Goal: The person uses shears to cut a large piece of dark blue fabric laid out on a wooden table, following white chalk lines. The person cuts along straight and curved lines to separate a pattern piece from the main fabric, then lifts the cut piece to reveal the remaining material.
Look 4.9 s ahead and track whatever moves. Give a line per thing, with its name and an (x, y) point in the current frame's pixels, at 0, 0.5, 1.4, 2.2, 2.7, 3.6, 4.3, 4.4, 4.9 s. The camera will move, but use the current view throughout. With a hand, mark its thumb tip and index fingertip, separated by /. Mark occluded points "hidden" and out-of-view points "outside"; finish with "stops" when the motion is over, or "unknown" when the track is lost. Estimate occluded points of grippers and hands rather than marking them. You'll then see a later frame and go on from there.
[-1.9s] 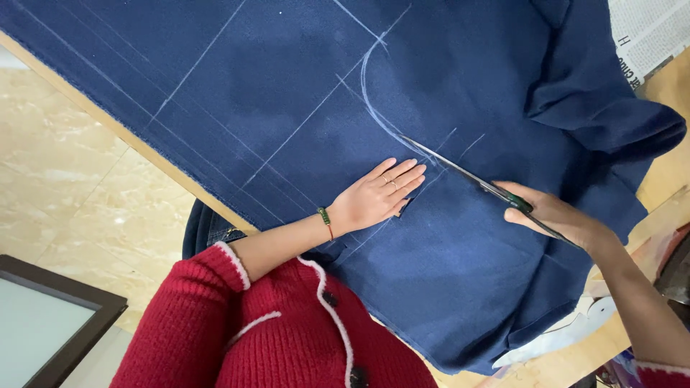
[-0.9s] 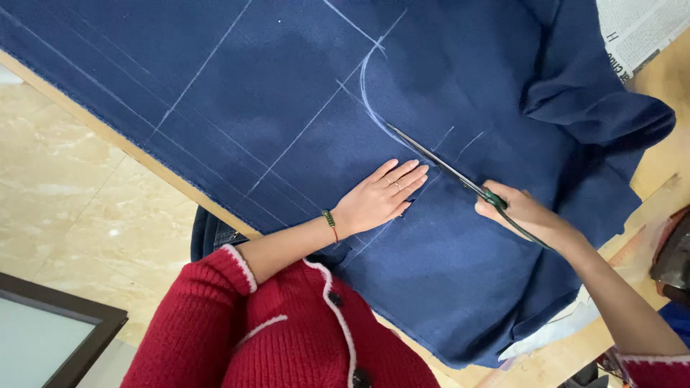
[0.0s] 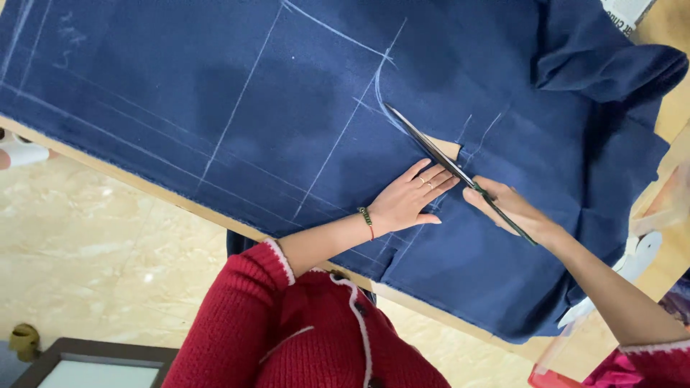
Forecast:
large shears with green handles: (459, 175) (435, 180) (403, 178) (369, 171) (369, 159) (401, 157) (465, 91) (463, 83) (458, 71)
left hand: (443, 223)/(456, 178) (426, 232)/(449, 190) (427, 224)/(454, 201) (423, 236)/(451, 200) (422, 234)/(452, 198) (383, 210)/(393, 176) (384, 118)/(378, 56) (383, 117)/(383, 61) (385, 117)/(390, 69)
right hand: (462, 188)/(474, 203) (437, 193)/(441, 211) (397, 182)/(397, 217) (369, 165)/(351, 204) (368, 154)/(349, 194) (414, 143)/(377, 202) (478, 113)/(460, 99) (482, 107)/(456, 88) (476, 92)/(456, 87)

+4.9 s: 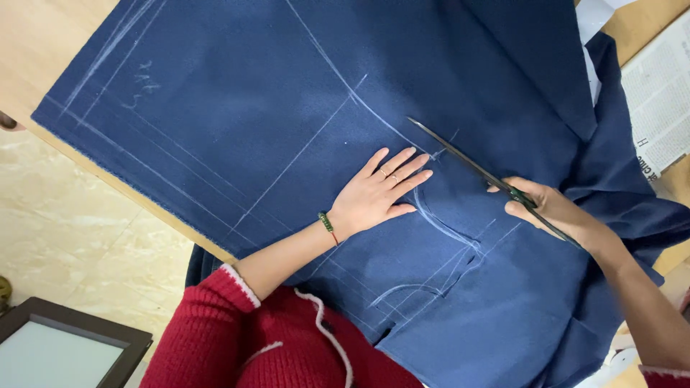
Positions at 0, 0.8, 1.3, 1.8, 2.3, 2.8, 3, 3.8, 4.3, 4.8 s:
large shears with green handles: (492, 180) (460, 164) (440, 155) (420, 138) (397, 116) (378, 88) (371, 77) (338, 28) outside outside
right hand: (505, 207)/(487, 192) (464, 182)/(456, 186) (440, 167)/(445, 180) (421, 152)/(431, 173) (403, 131)/(403, 149) (381, 105)/(386, 134) (373, 98)/(383, 122) (339, 42)/(353, 79) (313, 8)/(338, 57) (305, 1)/(324, 40)

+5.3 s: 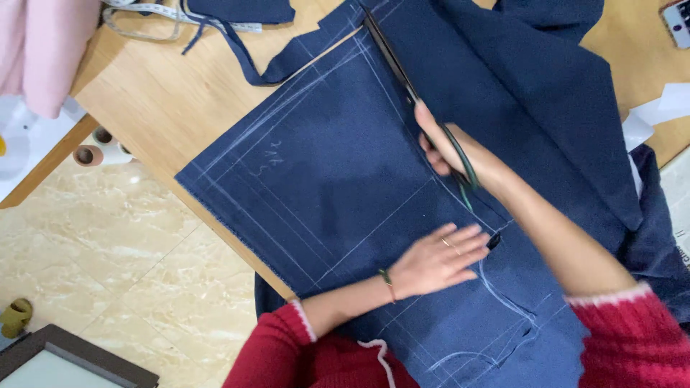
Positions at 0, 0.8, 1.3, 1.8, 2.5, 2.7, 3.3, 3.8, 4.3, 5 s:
large shears with green handles: (414, 101) (464, 296) (390, 291) (334, 329) outside outside outside outside stops
chalk-marked blue fabric pattern piece: (369, 235) (369, 235) (369, 235) (369, 235) (369, 235) (369, 235) (369, 235) (370, 229) (342, 221) (341, 226)
long blue fabric scrap strip: (270, 75) (227, 78) (148, 146) hidden hidden hidden hidden hidden hidden hidden
left hand: (478, 269)/(485, 241) (203, 99)/(202, 89) (148, 146)/(140, 142) (195, 203)/(195, 197) (340, 324)/(370, 307) (371, 358)/(402, 337) (339, 306)/(363, 299) (230, 138)/(207, 118) (173, 160)/(164, 161) (276, 186)/(273, 169)
right hand: (416, 112)/(422, 154) (472, 333)/(441, 326) (394, 319)/(370, 315) (317, 352)/(308, 346) (385, 387)/outside outside outside (431, 365)/(458, 370) (415, 363)/(425, 381) (401, 327)/(422, 324)

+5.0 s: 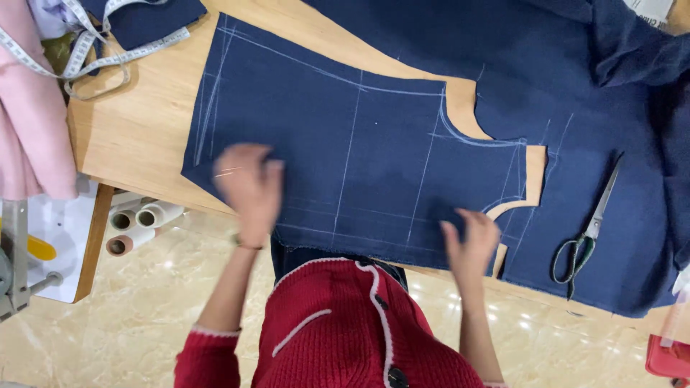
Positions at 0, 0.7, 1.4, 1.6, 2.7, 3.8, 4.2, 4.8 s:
large shears with green handles: (593, 228) (593, 228) (587, 224) (587, 226) (554, 113) (528, 92) (523, 89) (506, 88)
left hand: (279, 161)/(269, 148) (375, 129)/(365, 101) (478, 150)/(444, 114) (473, 135)/(444, 107) (461, 118)/(442, 108) (460, 140)/(447, 128) stops
right hand: (444, 223)/(459, 210) (464, 164)/(477, 152) (567, 256)/(599, 234) (564, 258)/(599, 233) (592, 113)/(552, 137) (543, 104)/(512, 90) (541, 99)/(510, 94) (523, 98)/(507, 103)

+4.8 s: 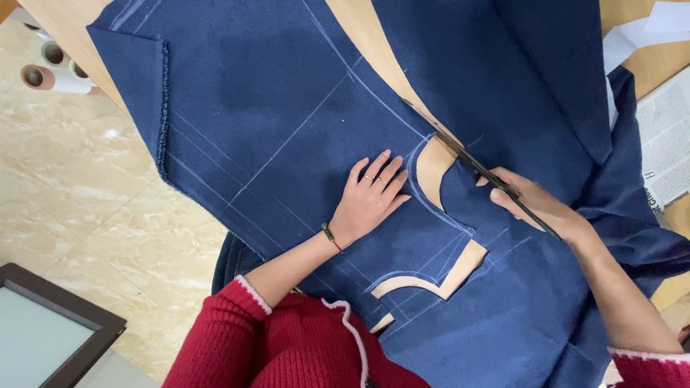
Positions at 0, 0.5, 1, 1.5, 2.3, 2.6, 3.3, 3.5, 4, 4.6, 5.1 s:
large shears with green handles: (482, 170) (480, 167) (475, 166) (493, 219) (494, 193) (483, 173) (478, 169) (477, 169) (476, 168) (478, 169) (499, 276)
left hand: (409, 193)/(405, 173) (409, 194)/(405, 173) (408, 194)/(405, 173) (414, 180)/(412, 158) (413, 140)/(410, 152) (409, 141)/(410, 153) (413, 142)/(412, 149) (411, 141)/(411, 149) (414, 141)/(412, 148) (413, 140)/(411, 149) (407, 96)/(409, 100)
right hand: (489, 191)/(475, 187) (486, 188)/(479, 190) (478, 183)/(490, 195) (500, 246)/(479, 233) (515, 219)/(481, 206) (493, 194)/(466, 184) (486, 194)/(471, 183) (486, 194)/(472, 185) (484, 189)/(473, 189) (488, 195)/(472, 188) (487, 296)/(481, 279)

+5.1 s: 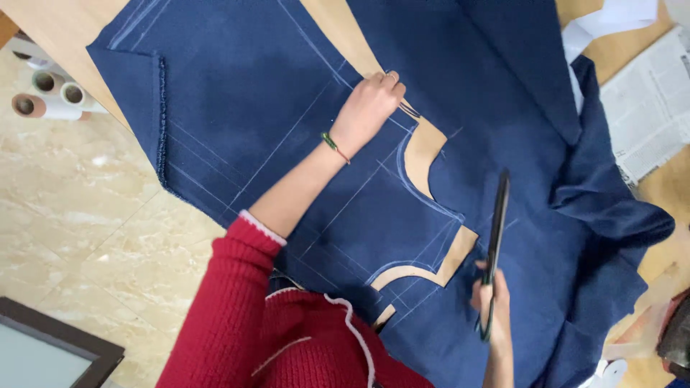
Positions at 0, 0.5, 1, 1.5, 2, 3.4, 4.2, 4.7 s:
large shears with green handles: (493, 259) (497, 330) (492, 322) (497, 322) (497, 322) (497, 322) (497, 322) (506, 327)
chalk-marked blue fabric pattern piece: (275, 151) (275, 151) (275, 151) (283, 157) (292, 146) (414, 287) outside outside
thin blue fabric trimmings: (410, 109) (408, 100) (60, 34) hidden hidden hidden hidden hidden
left hand: (391, 96)/(393, 99) (389, 81)/(392, 85) (57, 51)/(65, 56) (92, 66)/(97, 70) (80, 21)/(73, 5) (383, 322)/(418, 279) (385, 244)/(400, 230) (386, 205)/(395, 174)
right hand: (483, 280)/(476, 265) (474, 332)/(497, 336) (462, 327)/(495, 330) (391, 279)/(416, 280) (381, 285)/(406, 292) (406, 266)/(396, 250) outside (487, 312)/(501, 317)

